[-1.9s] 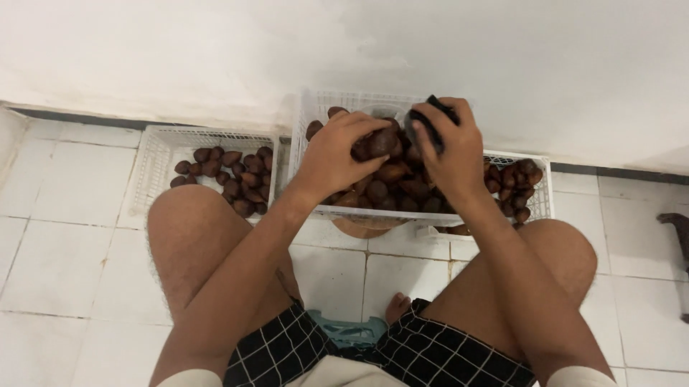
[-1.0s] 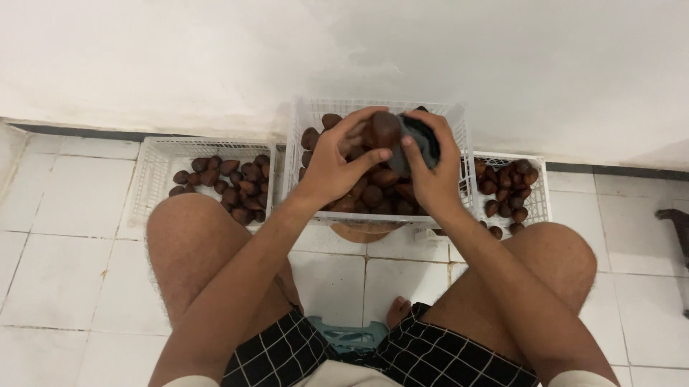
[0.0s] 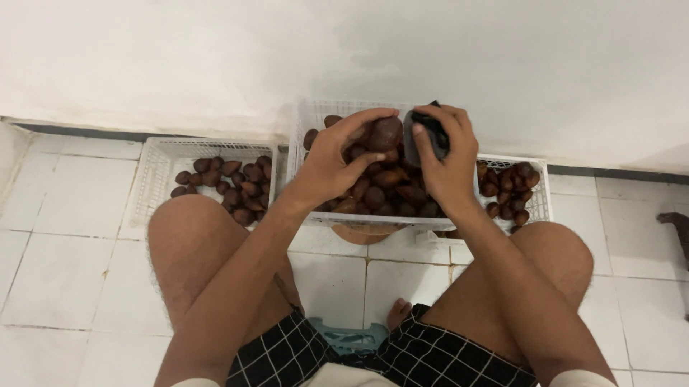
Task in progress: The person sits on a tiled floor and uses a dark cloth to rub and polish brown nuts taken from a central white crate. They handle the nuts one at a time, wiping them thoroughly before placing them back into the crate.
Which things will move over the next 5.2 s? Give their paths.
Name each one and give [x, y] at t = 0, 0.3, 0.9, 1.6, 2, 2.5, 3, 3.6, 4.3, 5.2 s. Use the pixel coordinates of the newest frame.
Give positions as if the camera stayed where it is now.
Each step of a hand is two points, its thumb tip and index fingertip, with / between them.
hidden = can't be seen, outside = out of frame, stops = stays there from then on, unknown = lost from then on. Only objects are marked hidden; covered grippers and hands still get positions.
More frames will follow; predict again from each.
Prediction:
dark grey cloth: [424, 137] [418, 137] [425, 139] [441, 121] [441, 124] [432, 136] [441, 126] [437, 131] [407, 152] [416, 164]
brown teardrop-shaped nut: [384, 133] [385, 135] [384, 138] [392, 143] [393, 141] [392, 139] [395, 145] [391, 133] [373, 142] [385, 124]
left hand: [386, 154]/[395, 108] [394, 165]/[389, 110] [399, 156]/[391, 124] [397, 158]/[398, 124] [398, 160]/[392, 127] [400, 160]/[398, 128] [395, 157]/[398, 133] [388, 131]/[399, 116] [379, 160]/[384, 119] [390, 143]/[391, 116]
right hand: [421, 123]/[417, 107] [413, 128]/[409, 109] [405, 135]/[402, 117] [429, 119]/[423, 98] [432, 120]/[425, 100] [398, 142]/[423, 105] [436, 119]/[424, 103] [402, 145]/[420, 103] [395, 163]/[399, 132] [391, 178]/[395, 147]

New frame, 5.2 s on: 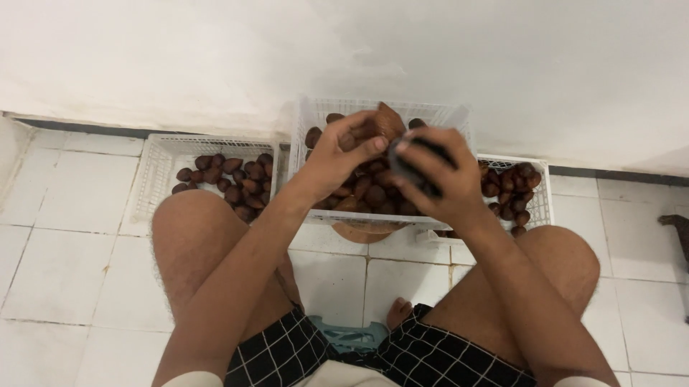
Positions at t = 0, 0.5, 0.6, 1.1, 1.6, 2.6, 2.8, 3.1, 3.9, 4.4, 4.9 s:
dark grey cloth: [418, 163] [434, 148] [447, 130] [433, 145] [424, 152] [418, 171] [433, 146] [437, 133] [412, 152] [411, 161] [426, 159]
brown teardrop-shaped nut: [388, 123] [395, 157] [397, 152] [378, 147] [387, 143] [396, 137] [389, 141] [390, 147] [380, 141] [385, 139] [371, 139]
left hand: [392, 142]/[393, 115] [410, 160]/[421, 139] [402, 164]/[409, 136] [394, 168]/[397, 128] [400, 168]/[402, 127] [396, 154]/[404, 120] [393, 148]/[400, 115] [395, 163]/[400, 127] [384, 149]/[391, 121] [379, 151]/[386, 121] [386, 162]/[364, 125]
right hand: [393, 177]/[397, 146] [415, 152]/[415, 126] [435, 126]/[433, 103] [415, 151]/[420, 118] [402, 161]/[405, 129] [391, 183]/[391, 160] [408, 148]/[414, 121] [420, 132]/[426, 109] [388, 155]/[397, 122] [385, 169]/[380, 155] [412, 163]/[406, 140]

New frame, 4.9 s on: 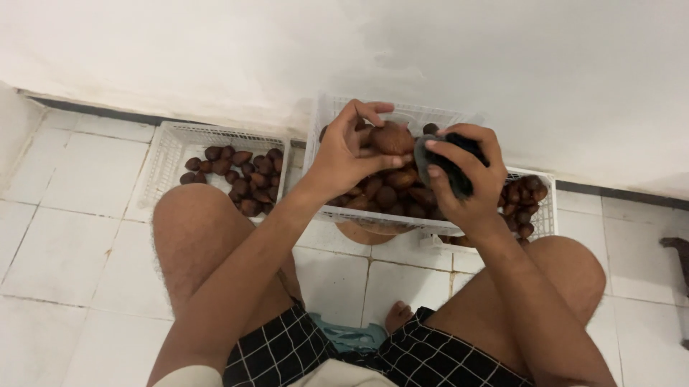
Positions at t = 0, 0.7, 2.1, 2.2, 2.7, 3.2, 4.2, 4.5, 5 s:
dark grey cloth: [447, 161] [414, 168] [416, 180] [416, 181] [422, 181] [440, 170] [464, 154] [474, 154] [463, 153]
brown teardrop-shaped nut: [392, 139] [301, 165] [198, 188] stops
brown teardrop-shaped nut: hidden hidden [385, 139] [385, 139] [385, 139] [385, 139] [409, 153] [418, 152] [410, 152]
left hand: [406, 162]/[385, 124] [309, 157]/[306, 161] [187, 184]/[201, 192] [185, 185]/[192, 191] [185, 173]/[192, 174] [323, 120]/[324, 115] [421, 167]/[416, 146] [431, 166]/[434, 138] [413, 166]/[413, 140]
right hand: [433, 164]/[427, 141] [404, 168]/[398, 153] [407, 180]/[401, 165] [407, 179]/[401, 166] [412, 180]/[408, 165] [437, 188]/[429, 149] [458, 160]/[466, 130] [468, 154]/[478, 124] [460, 150]/[457, 128]

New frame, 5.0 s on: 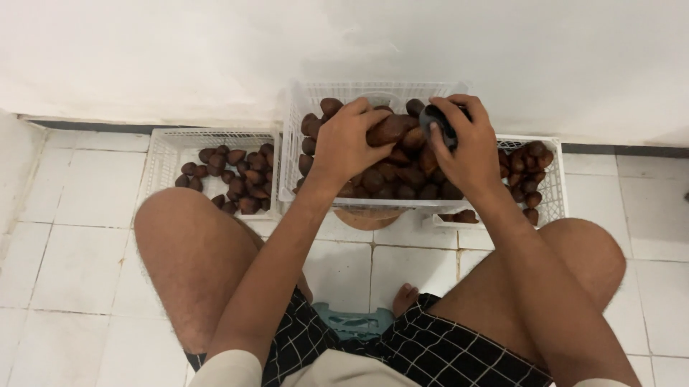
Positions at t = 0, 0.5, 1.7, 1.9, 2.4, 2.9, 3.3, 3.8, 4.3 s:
dark grey cloth: [440, 125] [431, 126] [453, 117] [431, 137] [445, 122] [436, 132] [427, 129] [435, 124] [424, 146]
left hand: [391, 145]/[388, 117] [392, 147]/[388, 119] [398, 139]/[400, 109] [405, 144]/[401, 106] [400, 144]/[394, 108] [398, 140]/[395, 107] [392, 142]/[399, 110] [397, 138]/[393, 100] [402, 125]/[415, 109]
right hand: [437, 122]/[431, 99] [428, 119]/[425, 90] [443, 112]/[465, 82] [410, 141]/[433, 104] [431, 120]/[451, 89] [414, 133]/[445, 92] [415, 129]/[430, 94] [427, 117]/[438, 92] [406, 154]/[420, 115]

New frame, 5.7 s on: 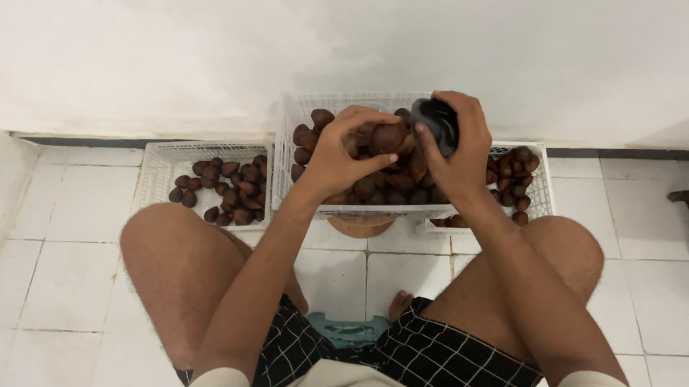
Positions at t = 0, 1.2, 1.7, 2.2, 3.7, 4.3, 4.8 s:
dark grey cloth: [434, 127] [421, 135] [422, 134] [421, 122] [388, 112] [381, 115] [380, 116]
brown teardrop-shaped nut: [389, 137] [387, 119] [385, 119] [362, 130] [344, 123] stops
left hand: [400, 156]/[398, 115] [394, 138]/[384, 101] [396, 140]/[380, 94] [365, 150]/[366, 104] [350, 137]/[351, 100] [353, 137]/[345, 97] [356, 137]/[347, 96]
right hand: [421, 121]/[436, 93] [407, 133]/[429, 97] [404, 134]/[430, 95] [406, 119]/[429, 87] [376, 111]/[387, 76] [367, 126]/[384, 81] [373, 126]/[379, 92]

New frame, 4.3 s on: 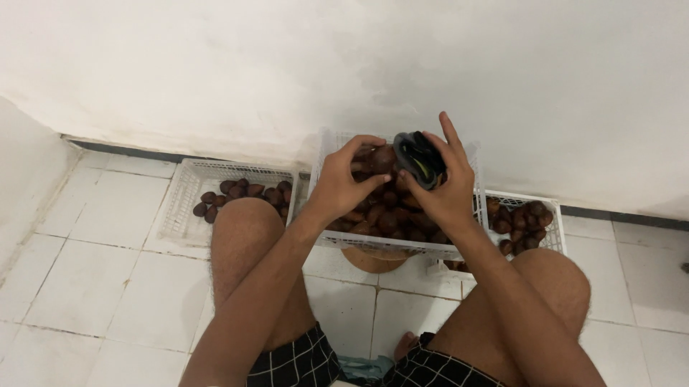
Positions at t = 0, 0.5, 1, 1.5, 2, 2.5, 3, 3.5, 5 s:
left hand: [391, 175]/[386, 140] [392, 176]/[388, 140] [390, 174]/[387, 142] [392, 178]/[386, 151] [394, 181]/[384, 156] [391, 181]/[387, 152] [393, 187]/[388, 157] [396, 185]/[387, 157] [390, 178]/[379, 156]
right hand: [403, 168]/[424, 131] [407, 168]/[416, 140] [407, 167]/[414, 141] [400, 176]/[405, 142] [405, 172]/[407, 144] [415, 162]/[418, 136] [406, 169]/[408, 142] [410, 167]/[413, 139] [412, 168]/[416, 140]

